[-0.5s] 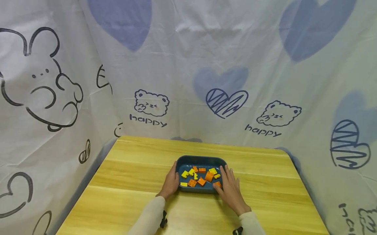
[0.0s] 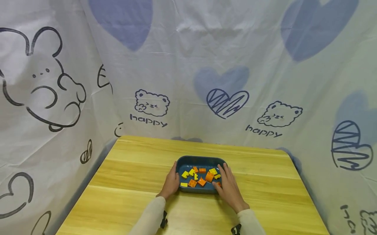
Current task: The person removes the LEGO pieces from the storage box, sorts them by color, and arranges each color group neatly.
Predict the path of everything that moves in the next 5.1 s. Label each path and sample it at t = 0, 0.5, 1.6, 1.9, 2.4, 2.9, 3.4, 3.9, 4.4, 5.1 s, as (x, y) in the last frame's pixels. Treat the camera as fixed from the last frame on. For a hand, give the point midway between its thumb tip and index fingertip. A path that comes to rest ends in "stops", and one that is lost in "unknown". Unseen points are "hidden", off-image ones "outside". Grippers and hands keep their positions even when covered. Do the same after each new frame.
large orange LEGO block: (209, 177) (209, 177) (209, 177) (208, 176) (208, 176) (206, 176) (207, 174) (207, 172) (209, 165) (210, 163)
right hand: (213, 171) (208, 169) (203, 171) (204, 172) (204, 173) (204, 173) (204, 172) (203, 168) (203, 163) (205, 161)

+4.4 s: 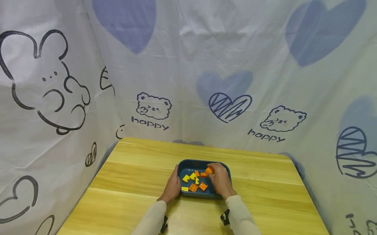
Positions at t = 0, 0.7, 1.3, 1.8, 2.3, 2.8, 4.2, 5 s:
large orange LEGO block: (210, 170) (211, 169) (205, 173) (202, 176) (197, 182) (192, 191) (188, 203) (184, 207)
right hand: (204, 167) (206, 165) (201, 169) (197, 172) (193, 178) (188, 186) (184, 198) (181, 203)

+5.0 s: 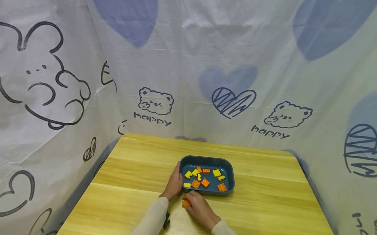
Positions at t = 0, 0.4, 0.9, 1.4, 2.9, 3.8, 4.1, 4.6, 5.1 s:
right hand: (183, 199) (182, 200) (182, 199) (182, 196) (186, 185) (188, 178) (190, 175) (192, 172) (195, 168)

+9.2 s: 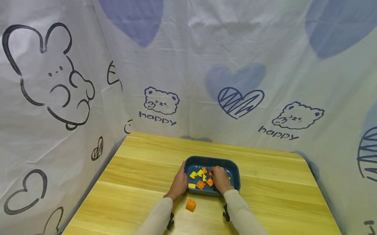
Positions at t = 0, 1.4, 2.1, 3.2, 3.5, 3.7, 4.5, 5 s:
small orange rectangular LEGO brick: (211, 173) (212, 165) (212, 163) (207, 169) (205, 171) (205, 172) (204, 174) (204, 177)
right hand: (208, 169) (208, 162) (208, 160) (202, 166) (201, 168) (200, 169) (200, 171) (200, 174)

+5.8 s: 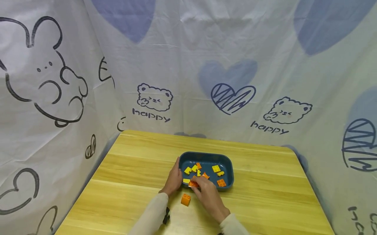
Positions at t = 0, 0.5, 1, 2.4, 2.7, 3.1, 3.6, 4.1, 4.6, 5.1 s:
small orange rectangular LEGO brick: (193, 184) (190, 190) (186, 202) stops
right hand: (190, 181) (187, 186) (183, 197) (180, 199) (181, 200) (182, 198) (183, 193) (185, 176) (187, 173) (191, 168)

